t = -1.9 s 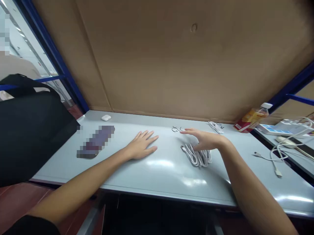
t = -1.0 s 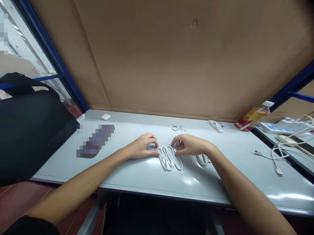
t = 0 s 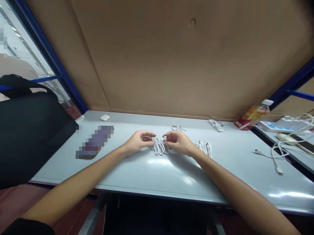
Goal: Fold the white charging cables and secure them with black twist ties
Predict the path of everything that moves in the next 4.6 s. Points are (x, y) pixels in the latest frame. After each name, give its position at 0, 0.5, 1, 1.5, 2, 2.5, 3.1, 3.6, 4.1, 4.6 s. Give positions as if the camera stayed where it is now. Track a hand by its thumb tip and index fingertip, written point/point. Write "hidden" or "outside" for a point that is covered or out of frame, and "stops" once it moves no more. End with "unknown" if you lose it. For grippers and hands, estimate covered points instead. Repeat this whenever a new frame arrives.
left hand: (157, 144)/(156, 138) (158, 145)/(159, 145) (138, 125)/(141, 120) (136, 125)/(137, 121) (137, 123)/(137, 123) (150, 139)/(153, 130) (161, 149)/(165, 141) (159, 140)/(157, 139) (156, 148)/(159, 145) (157, 146)/(156, 146)
right hand: (164, 144)/(162, 141) (163, 148)/(163, 149) (180, 132)/(178, 131) (181, 134)/(178, 130) (182, 130)/(181, 127) (169, 142)/(166, 136) (159, 142)/(166, 140) (154, 148)/(155, 140) (160, 146)/(162, 147) (162, 144)/(159, 142)

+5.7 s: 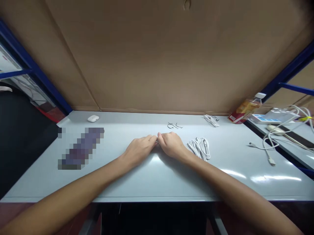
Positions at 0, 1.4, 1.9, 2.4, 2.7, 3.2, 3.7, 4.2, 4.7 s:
white charging cable: (158, 142) (155, 133) (154, 132) (157, 133) (160, 132) (162, 134) (159, 131) (159, 130) (161, 142)
black twist tie: (170, 125) (153, 136) (152, 136) (155, 136) (159, 136) (158, 137) (158, 136) stops
left hand: (155, 143)/(152, 147) (153, 130)/(150, 143) (152, 128)/(150, 142) (155, 129)/(154, 142) (158, 132)/(157, 139) (159, 135)/(159, 138) (158, 132)/(154, 141) (158, 133)/(159, 136) (157, 140)/(160, 140)
right hand: (159, 135)/(162, 149) (158, 136)/(155, 137) (157, 137)/(156, 138) (158, 138)/(156, 139) (161, 140)/(159, 142) (160, 137)/(159, 138) (159, 139)/(158, 141) (160, 137)/(157, 141) (160, 142)/(166, 141)

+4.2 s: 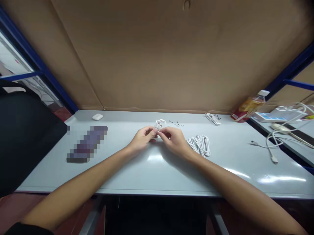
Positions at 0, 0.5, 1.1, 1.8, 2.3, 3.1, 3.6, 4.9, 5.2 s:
white charging cable: (159, 127) (160, 138) (153, 133) (154, 131) (161, 140) (151, 138) (152, 133) (146, 127) (146, 127)
white charging cable: (196, 145) (196, 145) (196, 145) (196, 145) (196, 145) (196, 145) (196, 145) (168, 149) (166, 148)
black twist tie: (158, 131) (156, 131) (155, 131) (157, 132) (157, 135) (156, 140) (154, 137) (148, 127) (148, 127)
left hand: (159, 129)/(159, 132) (158, 136)/(160, 136) (156, 129)/(157, 133) (157, 131)/(157, 126) (157, 140)/(162, 140) (155, 138)/(151, 130) (151, 141)/(148, 140) (165, 153)/(164, 150) (162, 148)/(161, 145)
right hand: (160, 133)/(158, 137) (160, 137)/(166, 137) (163, 133)/(156, 133) (159, 133)/(159, 138) (161, 136)/(166, 138) (162, 137)/(163, 140) (175, 122)/(177, 127) (168, 140)/(165, 137) (170, 143)/(169, 140)

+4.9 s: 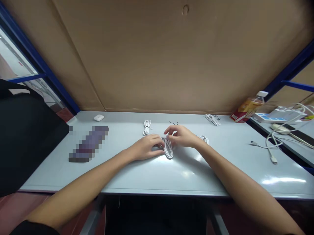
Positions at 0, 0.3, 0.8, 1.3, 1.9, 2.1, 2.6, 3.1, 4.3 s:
white charging cable: (168, 148) (166, 147) (166, 145) (162, 143) (157, 142) (157, 143) (155, 142) (157, 141) (155, 142)
left hand: (165, 153)/(164, 150) (163, 148)/(161, 145) (158, 140)/(155, 142) (153, 129)/(155, 127) (160, 137)/(159, 141) (160, 140)/(161, 141) (155, 134)/(155, 129) (130, 126)/(132, 126) (161, 148)/(163, 145)
right hand: (168, 140)/(165, 137) (170, 143)/(169, 140) (173, 138)/(172, 132) (171, 135)/(170, 132) (161, 139)/(161, 140) (163, 141)/(161, 138) (167, 137)/(161, 136) (192, 140)/(183, 135) (160, 144)/(168, 143)

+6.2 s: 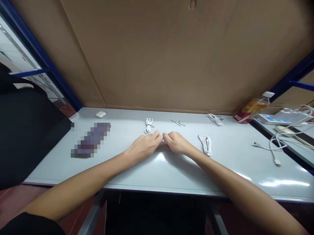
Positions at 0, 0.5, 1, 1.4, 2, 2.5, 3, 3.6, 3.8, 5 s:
white charging cable: (162, 140) (163, 136) (159, 132) (160, 133) (162, 133) (164, 134) (163, 129) (158, 132) (159, 132) (157, 130)
black twist tie: (175, 122) (175, 122) (174, 123) (174, 123) (159, 135) hidden hidden (158, 131) (160, 131) hidden
left hand: (160, 142)/(157, 144) (159, 139)/(154, 144) (157, 136)/(153, 142) (157, 139)/(152, 142) unknown
right hand: (163, 134)/(170, 147) (182, 125)/(182, 126) (181, 124)/(180, 126) (180, 125)/(179, 128) (159, 136)/(163, 143) (159, 146)/(157, 122) (159, 139)/(159, 133) (163, 129)/(161, 127) (163, 129)/(162, 127) (163, 135)/(164, 127)

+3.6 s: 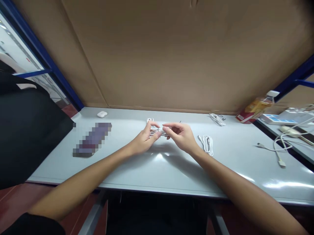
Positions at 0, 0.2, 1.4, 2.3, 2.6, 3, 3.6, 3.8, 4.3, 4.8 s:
white charging cable: (159, 133) (160, 132) (158, 130) (159, 129) (159, 137) (160, 132) (164, 132) (164, 130) (162, 132) (155, 123)
black twist tie: (159, 131) (160, 131) hidden (161, 131) (161, 131) (161, 132) (164, 135) (165, 135) (166, 135) hidden
left hand: (161, 132)/(159, 130) (162, 132)/(161, 133) (162, 131)/(161, 137) (161, 131)/(164, 131) (159, 134)/(164, 134) (154, 130)/(157, 119) (160, 145)/(166, 145) (162, 146)/(168, 144) (164, 144)/(167, 145) (155, 133)/(160, 133)
right hand: (163, 129)/(162, 128) (164, 129)/(163, 127) (164, 136)/(165, 127) (163, 131)/(161, 135) (162, 133)/(163, 138) (165, 131)/(163, 135) (165, 136)/(171, 138) (165, 135)/(171, 138) (170, 129)/(170, 133) (183, 121)/(184, 125)

